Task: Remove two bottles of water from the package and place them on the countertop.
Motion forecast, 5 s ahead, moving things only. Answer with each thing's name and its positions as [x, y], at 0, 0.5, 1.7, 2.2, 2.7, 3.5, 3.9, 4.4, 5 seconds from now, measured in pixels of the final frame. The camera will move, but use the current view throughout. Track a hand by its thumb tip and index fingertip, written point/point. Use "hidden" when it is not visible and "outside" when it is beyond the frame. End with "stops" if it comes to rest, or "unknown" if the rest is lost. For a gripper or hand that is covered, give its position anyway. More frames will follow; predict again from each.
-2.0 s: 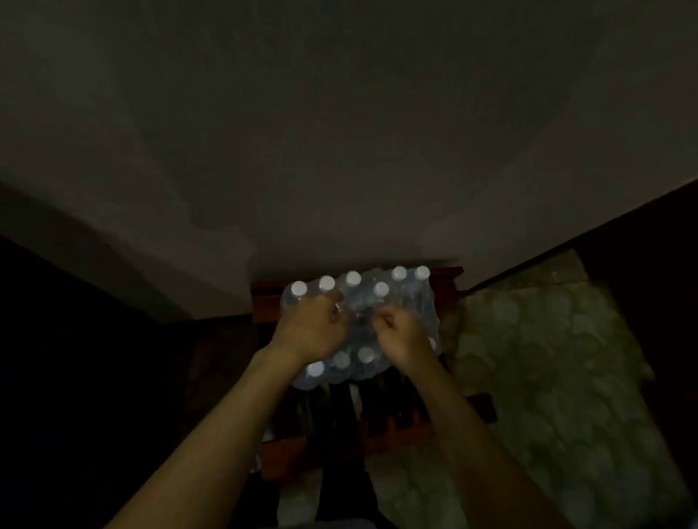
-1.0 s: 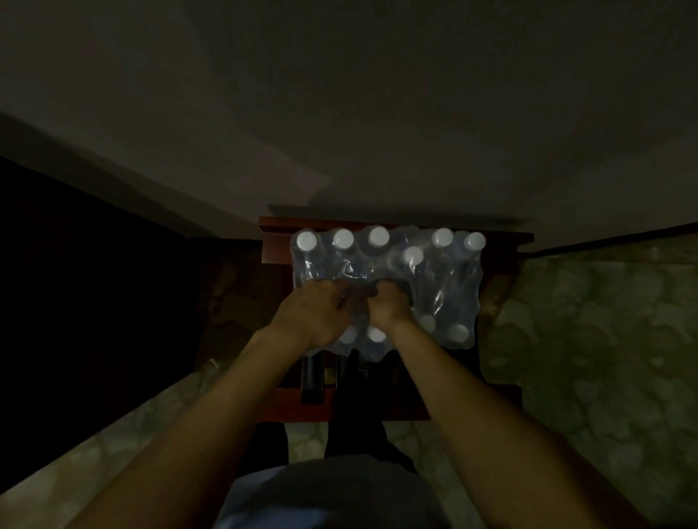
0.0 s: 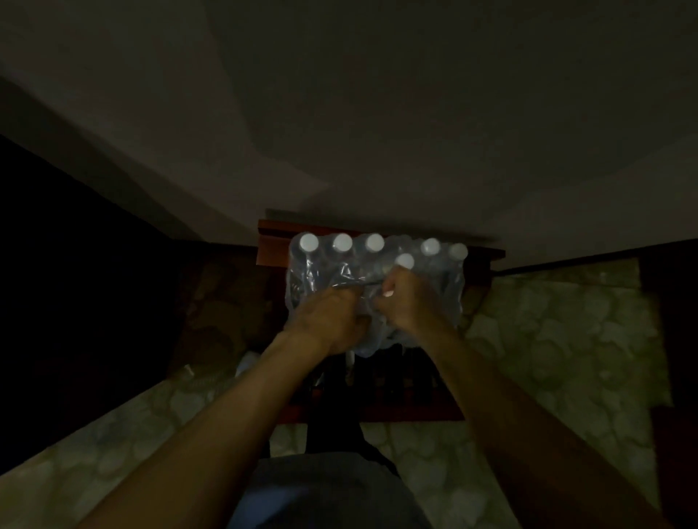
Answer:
clear water bottle with white cap: [382, 307] [374, 275] [291, 299] [311, 283] hidden hidden hidden hidden hidden
clear water bottle with white cap: [341, 339] [341, 339] [359, 318] [381, 298] [200, 383] hidden hidden hidden hidden
left hand: [370, 314]/[370, 297] [387, 293]/[372, 250] [314, 326]/[295, 278] [354, 311]/[325, 261] [109, 323]/[118, 211] unknown
right hand: [374, 292]/[381, 288] [375, 217]/[391, 222] [355, 307]/[365, 302] [373, 259]/[402, 262] [206, 114]/[325, 157] unknown

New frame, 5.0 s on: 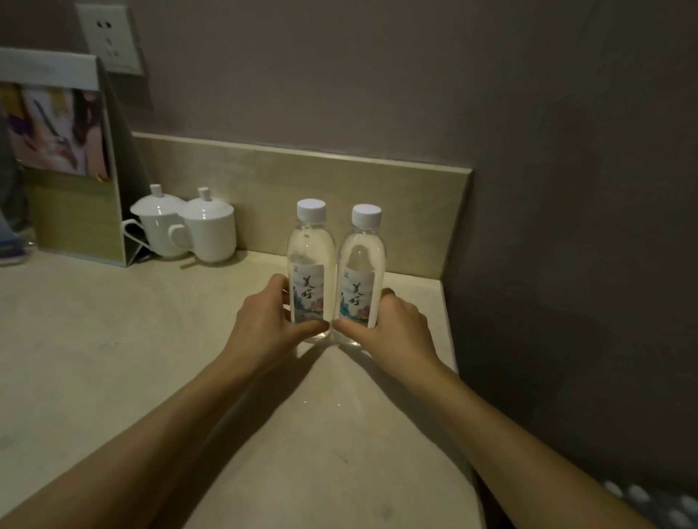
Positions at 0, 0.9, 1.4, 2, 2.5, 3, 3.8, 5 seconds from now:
clear water bottle with white cap: [311, 275] [236, 218] [242, 220] [245, 213] [245, 211] [236, 210] [230, 215] hidden
clear water bottle with white cap: [360, 278] [269, 222] [273, 221] [274, 214] [274, 214] [271, 215] [264, 220] hidden
left hand: [326, 321]/[304, 286] [260, 257]/[237, 249] [264, 258]/[246, 256] [262, 250]/[246, 251] [262, 249]/[246, 247] [259, 250]/[246, 253] [348, 260]/[340, 279] outside
right hand: [330, 322]/[358, 302] [268, 260]/[301, 253] [272, 254]/[301, 252] [272, 246]/[298, 243] [272, 247]/[299, 243] [271, 248]/[299, 250] [365, 251]/[370, 259] outside

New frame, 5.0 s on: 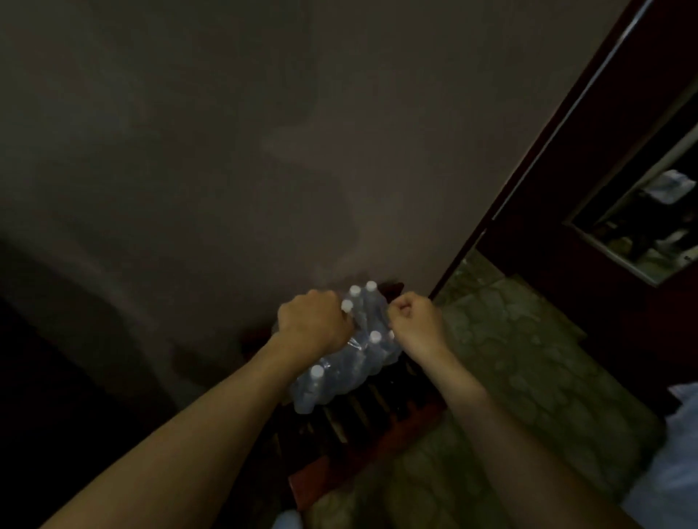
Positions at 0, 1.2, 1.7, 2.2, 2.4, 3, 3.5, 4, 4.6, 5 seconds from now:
clear water bottle with white cap: [349, 316] [349, 316] [346, 324] [345, 334] [338, 313] [304, 310] [303, 336] [312, 324] [315, 298] [298, 268]
clear water bottle with white cap: hidden [325, 309] [325, 309] [325, 309] [325, 309] [325, 309] [327, 312] [340, 336] [340, 285] [332, 250]
left hand: [349, 309]/[333, 317] [345, 327]/[340, 332] [330, 350]/[323, 348] [342, 322]/[333, 323] [339, 322]/[324, 313] [322, 306]/[303, 306] [322, 337]/[298, 331] [331, 324]/[310, 319] [334, 300]/[313, 292] [319, 272]/[292, 261]
right hand: [393, 307]/[388, 315] [345, 318]/[342, 326] [337, 313]/[349, 313] [339, 328]/[344, 332] [329, 308]/[339, 306] [328, 338]/[327, 340] [316, 307]/[323, 303] [336, 331]/[339, 329] [331, 276]/[338, 276] [326, 234]/[334, 234]

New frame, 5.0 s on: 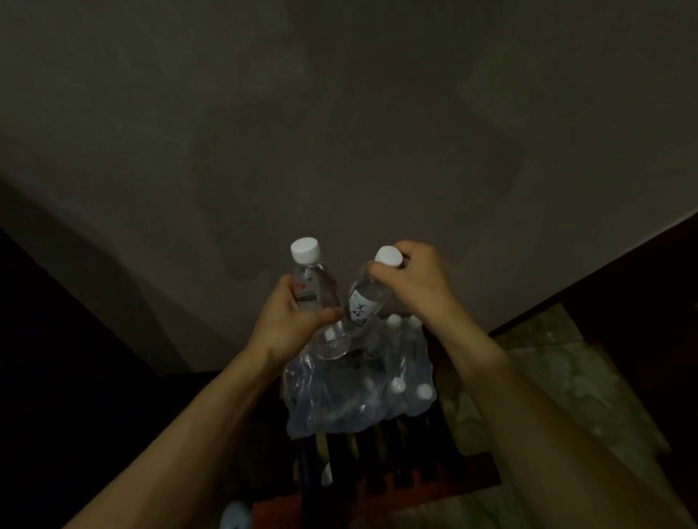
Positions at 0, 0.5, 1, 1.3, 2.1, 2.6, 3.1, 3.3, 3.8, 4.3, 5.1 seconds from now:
clear water bottle with white cap: [318, 300] [274, 314] hidden hidden hidden hidden hidden hidden hidden hidden hidden
clear water bottle with white cap: [368, 293] [341, 326] hidden hidden hidden hidden hidden hidden hidden hidden hidden
left hand: [343, 315]/[316, 286] [309, 321]/[291, 268] unknown
right hand: [368, 266]/[380, 268] [329, 248]/[354, 248] unknown

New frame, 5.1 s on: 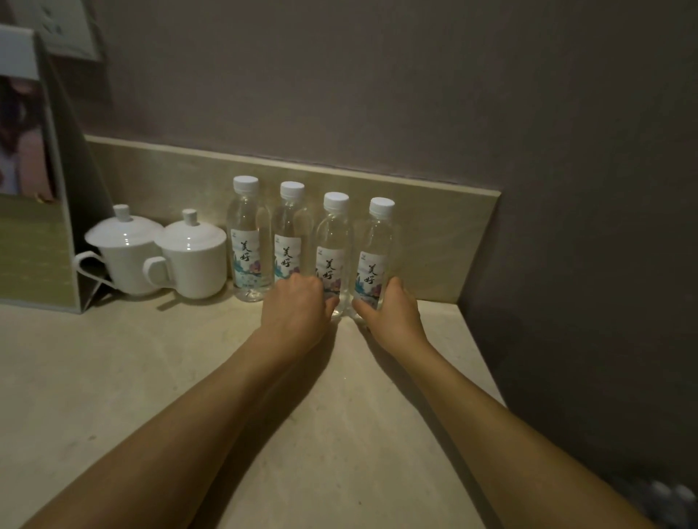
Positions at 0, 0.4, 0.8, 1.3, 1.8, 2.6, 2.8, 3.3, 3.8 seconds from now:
clear water bottle with white cap: [332, 256] [330, 251] [330, 248] [330, 249] [328, 249] [430, 294] hidden hidden hidden
clear water bottle with white cap: [374, 261] [371, 255] [371, 253] [370, 254] [371, 253] [463, 293] hidden hidden hidden
left hand: [336, 292]/[315, 294] [335, 286]/[314, 288] [334, 284]/[317, 286] [334, 285]/[317, 285] [337, 293]/[321, 296] [697, 388]/[671, 411] outside outside outside
right hand: [355, 296]/[380, 285] [351, 294]/[378, 282] [352, 293]/[377, 280] [354, 295]/[378, 277] [360, 297]/[384, 280] outside outside outside outside

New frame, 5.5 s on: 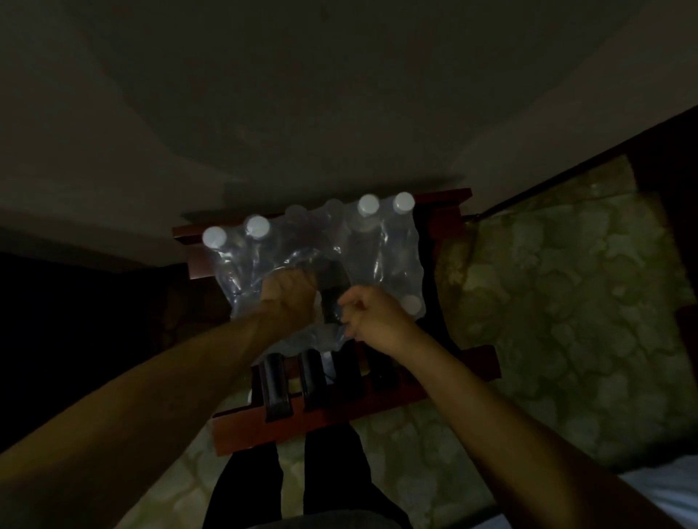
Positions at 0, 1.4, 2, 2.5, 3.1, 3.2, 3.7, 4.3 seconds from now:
clear water bottle with white cap: [305, 322] [287, 318] [264, 293] hidden hidden hidden hidden hidden
clear water bottle with white cap: hidden [339, 310] [333, 271] hidden hidden hidden hidden hidden
left hand: [316, 307]/[309, 285] [289, 310]/[280, 297] [280, 268]/[272, 243] unknown
right hand: [343, 307]/[334, 307] [334, 304]/[338, 300] [319, 237]/[352, 228] unknown

